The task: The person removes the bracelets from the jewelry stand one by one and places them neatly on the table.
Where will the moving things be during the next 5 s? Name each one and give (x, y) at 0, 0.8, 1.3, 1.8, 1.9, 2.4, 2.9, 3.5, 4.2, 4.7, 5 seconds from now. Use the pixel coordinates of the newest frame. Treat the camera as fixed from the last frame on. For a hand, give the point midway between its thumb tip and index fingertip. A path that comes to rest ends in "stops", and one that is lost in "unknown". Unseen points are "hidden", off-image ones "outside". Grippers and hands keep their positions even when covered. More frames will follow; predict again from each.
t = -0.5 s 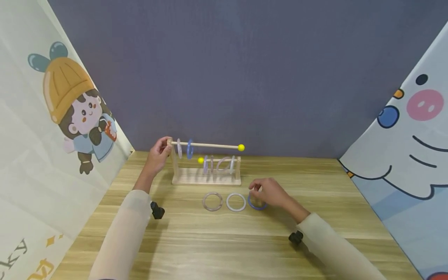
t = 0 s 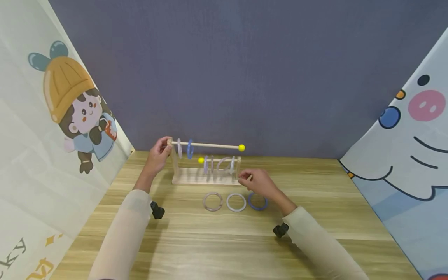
blue bangle bracelet: (190, 149) (190, 149) (190, 149) (190, 149) (190, 149) (190, 149) (191, 146) (193, 145) (198, 144) (205, 144) (209, 144)
right hand: (240, 181) (223, 167) (213, 157) (202, 149) (200, 149) (193, 149) (190, 151) (191, 150) (198, 149) (205, 149) (209, 149)

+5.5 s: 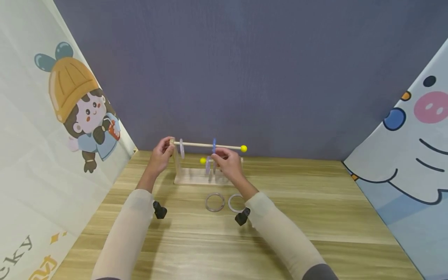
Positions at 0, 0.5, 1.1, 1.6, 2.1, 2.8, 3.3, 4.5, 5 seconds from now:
blue bangle bracelet: (214, 148) (220, 149) (231, 143) (240, 143) (247, 145) (256, 154) (262, 164) (275, 186) (278, 192)
right hand: (214, 153) (220, 155) (230, 150) (240, 149) (247, 151) (254, 161) (259, 172) (274, 195) (277, 203)

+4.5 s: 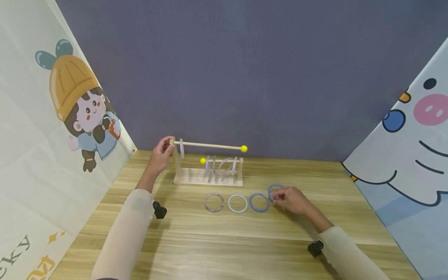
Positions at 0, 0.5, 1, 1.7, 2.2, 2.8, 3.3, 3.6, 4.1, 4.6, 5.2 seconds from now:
blue bangle bracelet: (278, 194) (281, 201) (281, 202) stops
right hand: (276, 203) (279, 211) (280, 212) (282, 214) (279, 210) (268, 190) (256, 178) (248, 171) (230, 163) (210, 158) (192, 154)

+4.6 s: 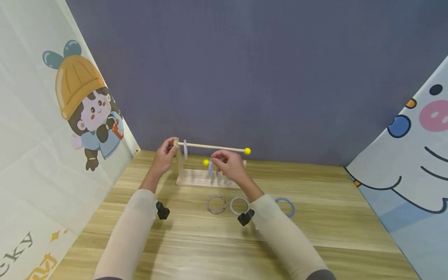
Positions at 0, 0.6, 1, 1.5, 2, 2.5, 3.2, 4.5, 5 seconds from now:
pale pink bangle bracelet: (186, 149) (186, 149) (186, 149) (184, 149) (184, 148) (187, 147) (198, 147) (226, 150) (236, 148)
right hand: (213, 160) (195, 155) (188, 154) (183, 153) (182, 152) (185, 152) (197, 152) (226, 157) (236, 154)

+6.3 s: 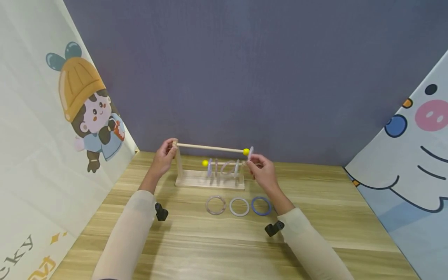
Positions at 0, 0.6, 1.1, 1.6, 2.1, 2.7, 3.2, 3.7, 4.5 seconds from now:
pale pink bangle bracelet: (251, 155) (246, 162) (231, 172) (212, 183) (199, 192) (195, 201) stops
left hand: (177, 143) (177, 143) (177, 143) (177, 144) (177, 144) (178, 151) (181, 157) stops
right hand: (250, 161) (243, 170) (227, 182) (212, 195) (200, 203) (197, 211) (196, 213) stops

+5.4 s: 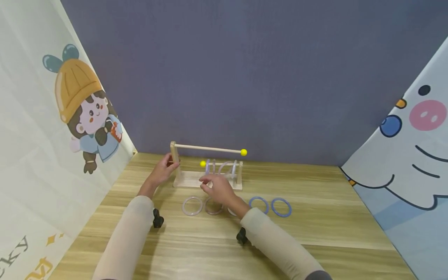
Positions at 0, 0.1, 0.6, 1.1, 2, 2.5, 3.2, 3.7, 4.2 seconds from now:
lavender bangle bracelet: (207, 168) (207, 168) (207, 168) (207, 168) (207, 168) (207, 167) (205, 167) (200, 167) (196, 170)
right hand: (201, 185) (203, 180) (206, 174) (207, 172) (206, 172) (206, 172) (203, 170) (199, 172) (196, 176)

